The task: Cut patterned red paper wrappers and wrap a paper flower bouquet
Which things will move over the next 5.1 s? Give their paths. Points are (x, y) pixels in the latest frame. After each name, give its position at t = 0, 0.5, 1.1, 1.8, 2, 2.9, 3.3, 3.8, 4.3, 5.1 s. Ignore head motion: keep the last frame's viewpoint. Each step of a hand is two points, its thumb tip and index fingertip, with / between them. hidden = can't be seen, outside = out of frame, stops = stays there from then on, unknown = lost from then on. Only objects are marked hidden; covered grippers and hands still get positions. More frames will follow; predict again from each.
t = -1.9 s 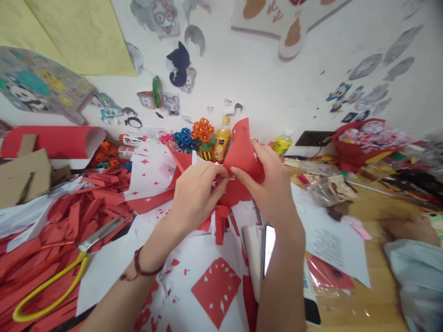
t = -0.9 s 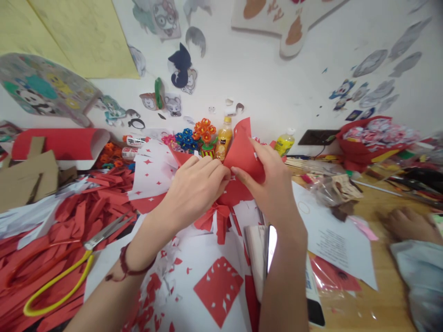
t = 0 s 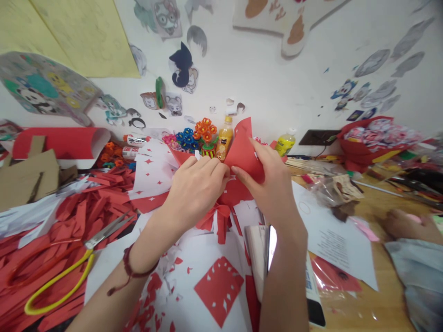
red star-patterned paper bouquet: (235, 177) (235, 177) (236, 178) (234, 177) (231, 179) (228, 179) (225, 179) (223, 180) (227, 177) (225, 183)
left hand: (227, 176)/(223, 179) (225, 177)/(224, 179) (225, 177)/(224, 178) (225, 177)/(223, 178) (217, 172)/(217, 172) (225, 178)/(224, 157) (205, 176)/(206, 155) (228, 182)/(217, 171) (232, 177)/(217, 182) (220, 181)/(217, 171)
right hand: (235, 165)/(243, 136) (236, 181)/(243, 131) (238, 177)/(242, 132) (235, 174)/(240, 133) (234, 175)/(241, 133) (232, 184)/(241, 131) (238, 176)/(253, 112) (238, 169)/(231, 122) unknown

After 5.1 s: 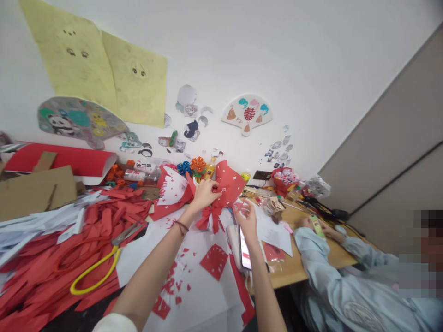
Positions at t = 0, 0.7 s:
right hand: (236, 208)/(244, 200) (212, 219)/(218, 212)

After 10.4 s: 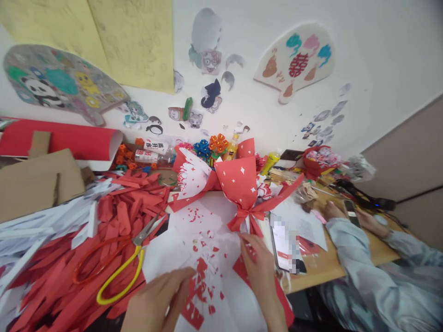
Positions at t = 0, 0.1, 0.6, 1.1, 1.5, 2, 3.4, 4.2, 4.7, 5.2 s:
left hand: (184, 279)/(191, 268) (177, 265)/(184, 256) (140, 260)/(143, 253) (143, 261)/(145, 255) (149, 252)/(150, 246) (153, 242)/(153, 235) (191, 213)/(192, 215) (193, 212)/(194, 213) (190, 212)/(192, 213) (193, 214)/(195, 217)
right hand: (245, 243)/(239, 234) (232, 245)/(225, 237) (220, 235)/(209, 227) (219, 228)/(210, 215) (211, 220)/(199, 211) (208, 221)/(196, 211) (209, 217)/(202, 212) stops

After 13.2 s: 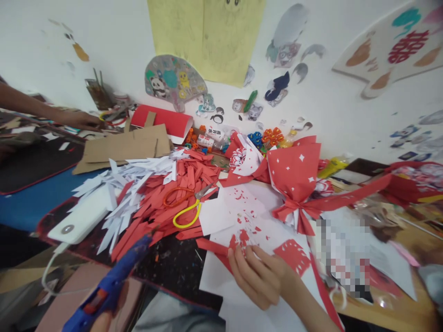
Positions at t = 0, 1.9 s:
right hand: (235, 272)/(230, 257) (269, 256)/(267, 253)

